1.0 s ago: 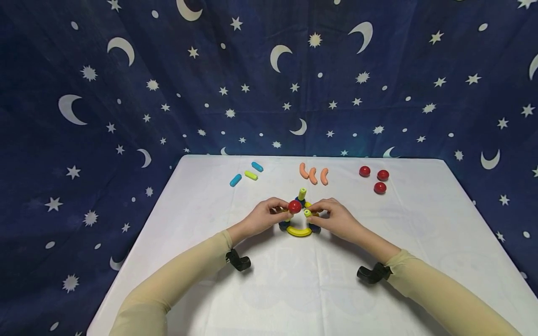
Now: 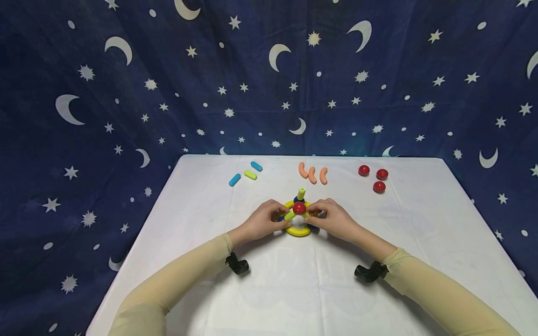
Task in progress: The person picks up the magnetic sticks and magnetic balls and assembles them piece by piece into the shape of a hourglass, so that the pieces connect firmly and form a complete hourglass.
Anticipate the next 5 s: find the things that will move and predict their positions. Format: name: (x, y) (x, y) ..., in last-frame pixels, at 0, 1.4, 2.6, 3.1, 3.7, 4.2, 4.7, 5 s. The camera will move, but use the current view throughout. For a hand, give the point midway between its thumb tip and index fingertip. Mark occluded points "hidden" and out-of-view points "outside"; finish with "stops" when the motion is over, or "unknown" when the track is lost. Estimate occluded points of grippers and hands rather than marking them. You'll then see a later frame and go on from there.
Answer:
left hand: (292, 220) (292, 206) (300, 207) (299, 208) (293, 208) (262, 194) (235, 178) (234, 180)
right hand: (306, 218) (319, 211) (307, 210) (308, 211) (313, 214) (317, 220) (321, 225) (320, 225)

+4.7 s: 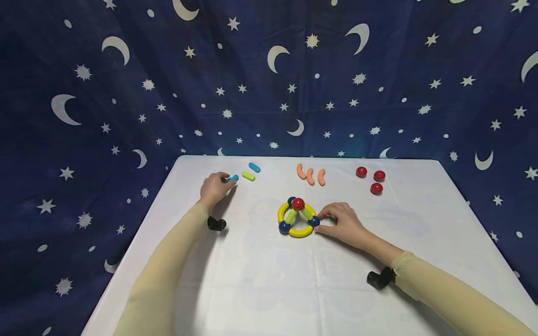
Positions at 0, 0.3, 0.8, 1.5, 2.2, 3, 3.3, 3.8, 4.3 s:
blue magnetic stick: (233, 179) (233, 180) (240, 177) (280, 186) (292, 194) (292, 195) (292, 195) (292, 193) (296, 188)
left hand: (233, 179) (232, 181) (240, 180) (283, 191) (295, 198) (296, 200) (292, 210) (286, 225) (284, 212)

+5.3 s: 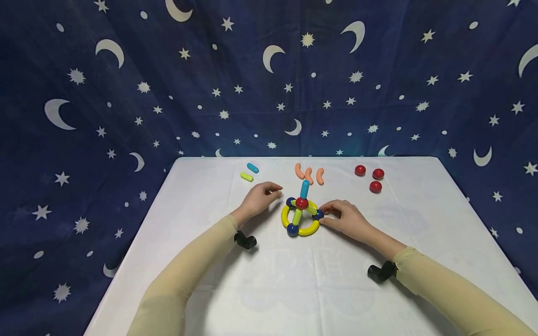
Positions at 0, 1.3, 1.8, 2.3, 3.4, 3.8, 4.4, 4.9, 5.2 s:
blue magnetic stick: (253, 168) (260, 170) (259, 173) (260, 172) (286, 196) (288, 197) (291, 198) (289, 197) (288, 194)
left hand: (282, 190) (261, 176) (258, 176) (261, 173) (289, 201) (292, 202) (296, 206) (288, 228) (285, 222)

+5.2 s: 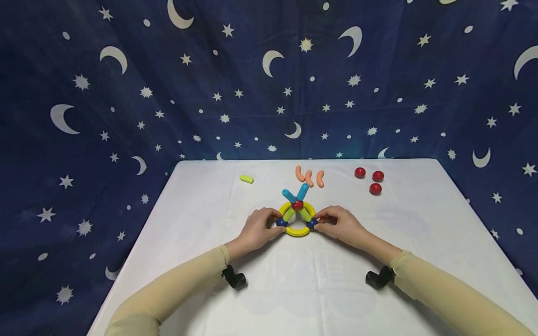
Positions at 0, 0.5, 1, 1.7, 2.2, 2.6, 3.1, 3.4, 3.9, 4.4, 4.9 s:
red magnetic ball: (375, 189) (375, 189) (375, 189) (375, 189) (375, 189) (356, 177) (307, 169) (291, 175) (288, 182) stops
left hand: (285, 224) (286, 214) (294, 197) (294, 196) (295, 197) (295, 197) (296, 196) (294, 194) (294, 194) (294, 195) (297, 197)
right hand: (316, 224) (313, 232) (322, 223) (383, 188) (382, 190) (361, 177) (310, 169) (296, 176) (291, 182) (306, 179) (325, 194)

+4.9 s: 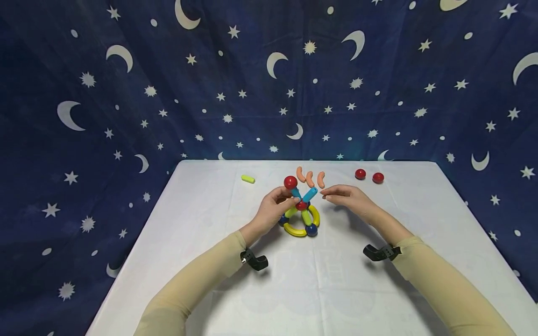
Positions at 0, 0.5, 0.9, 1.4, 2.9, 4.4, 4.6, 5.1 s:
red magnetic ball: (378, 177) (378, 177) (378, 177) (379, 178) (317, 183) stops
left hand: (300, 197) (309, 199) stops
right hand: (327, 195) (365, 187) (389, 175) (384, 178) (320, 184) stops

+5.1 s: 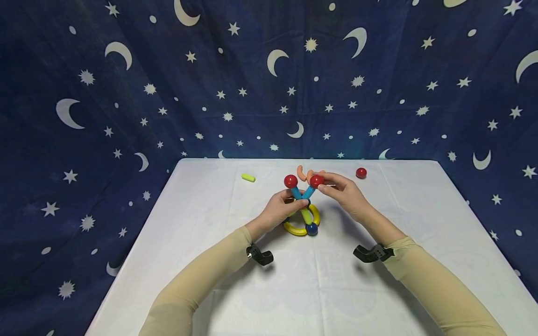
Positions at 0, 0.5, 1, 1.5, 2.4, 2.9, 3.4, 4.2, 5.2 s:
curved peach magnetic stick: (322, 177) (322, 177) (322, 177) (322, 178) (334, 193) (336, 203) (337, 207) stops
right hand: (320, 180) (334, 171) (328, 181) (329, 177) (346, 195) (349, 207) (350, 213) (347, 214) (345, 210)

